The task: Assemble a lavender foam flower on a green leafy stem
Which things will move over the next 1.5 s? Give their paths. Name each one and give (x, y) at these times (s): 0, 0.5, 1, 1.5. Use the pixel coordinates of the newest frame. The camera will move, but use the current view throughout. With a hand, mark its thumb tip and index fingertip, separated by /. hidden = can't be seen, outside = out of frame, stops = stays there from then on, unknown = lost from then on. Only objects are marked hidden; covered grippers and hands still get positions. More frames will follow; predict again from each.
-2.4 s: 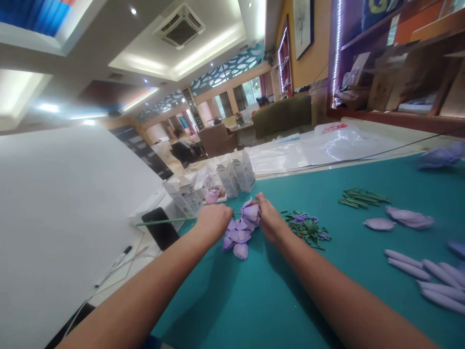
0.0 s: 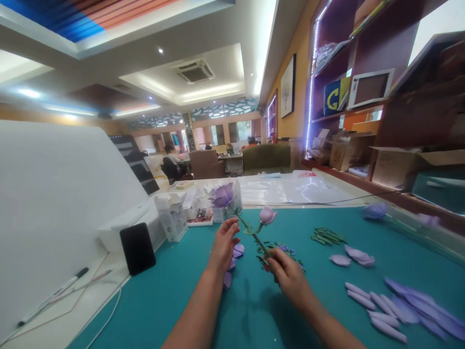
lavender flower head: (223, 196) (220, 206) (227, 198) (305, 194)
long green leafy stem with bud: (259, 241) (257, 245) (265, 237) (359, 237)
left hand: (239, 222)/(238, 220) (242, 227)/(247, 228) (239, 224)/(244, 225) (238, 228)/(244, 231)
right hand: (266, 258)/(264, 263) (269, 260)/(265, 264) (279, 252)/(274, 255) (379, 255)/(372, 257)

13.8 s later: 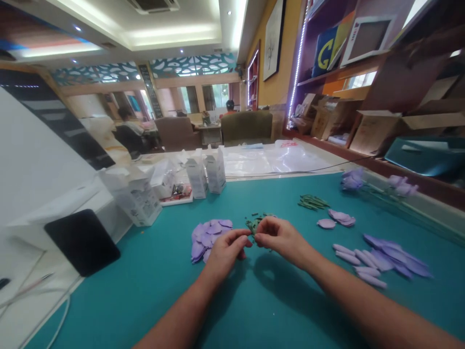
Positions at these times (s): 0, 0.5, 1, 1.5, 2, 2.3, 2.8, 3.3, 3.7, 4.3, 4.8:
short green stem segment: (251, 234) (242, 239) (242, 240) (244, 242) (245, 243) (248, 245) (250, 245) (254, 247) stops
left hand: (248, 237)/(252, 236) (246, 236)/(243, 240) (245, 236)/(244, 237) (247, 237)/(245, 239) (249, 239)/(248, 241) (251, 242)/(250, 240) (253, 250)/(253, 246) (255, 254)/(259, 252) (255, 252)/(259, 252) stops
right hand: (254, 239)/(257, 238) (275, 222)/(271, 224) (276, 238)/(273, 244) (274, 242)/(272, 246) (272, 241)/(273, 247) (272, 239)/(273, 244) (261, 241)/(256, 241) (259, 242)/(258, 242) (258, 244)/(259, 246) stops

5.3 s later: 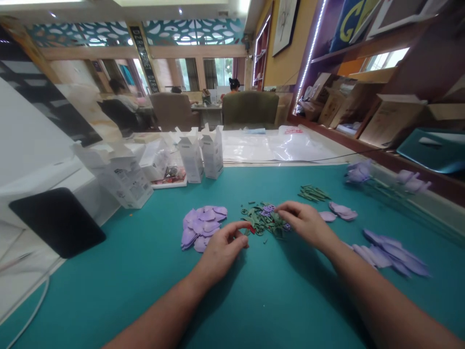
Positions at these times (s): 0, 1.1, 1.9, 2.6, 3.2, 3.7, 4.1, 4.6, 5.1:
short green stem segment: (242, 232) (253, 242) (236, 227) (238, 225) (241, 228) (243, 228) (244, 229) (247, 234) (250, 239)
small green connector piece: (246, 231) (256, 240) (239, 221) (241, 222) (243, 223) (244, 223) (246, 225) (250, 231) (254, 237)
short green stem segment: hidden hidden hidden hidden hidden (308, 190) (293, 193) (264, 227) (261, 232)
left hand: (247, 238)/(251, 226) (253, 244)/(256, 255) (240, 227)/(244, 235) (242, 229)/(246, 227) (246, 231)/(247, 233) (247, 231)/(248, 233) (245, 234)/(249, 234) (248, 237)/(254, 236) (252, 241)/(257, 240)
right hand: (278, 212)/(273, 215) (255, 233)/(257, 237) (266, 225)/(255, 225) (264, 229)/(254, 233) (312, 191)/(306, 192) (305, 197)/(310, 197) (296, 200)/(290, 200) (261, 229)/(261, 219) (262, 225)/(265, 225)

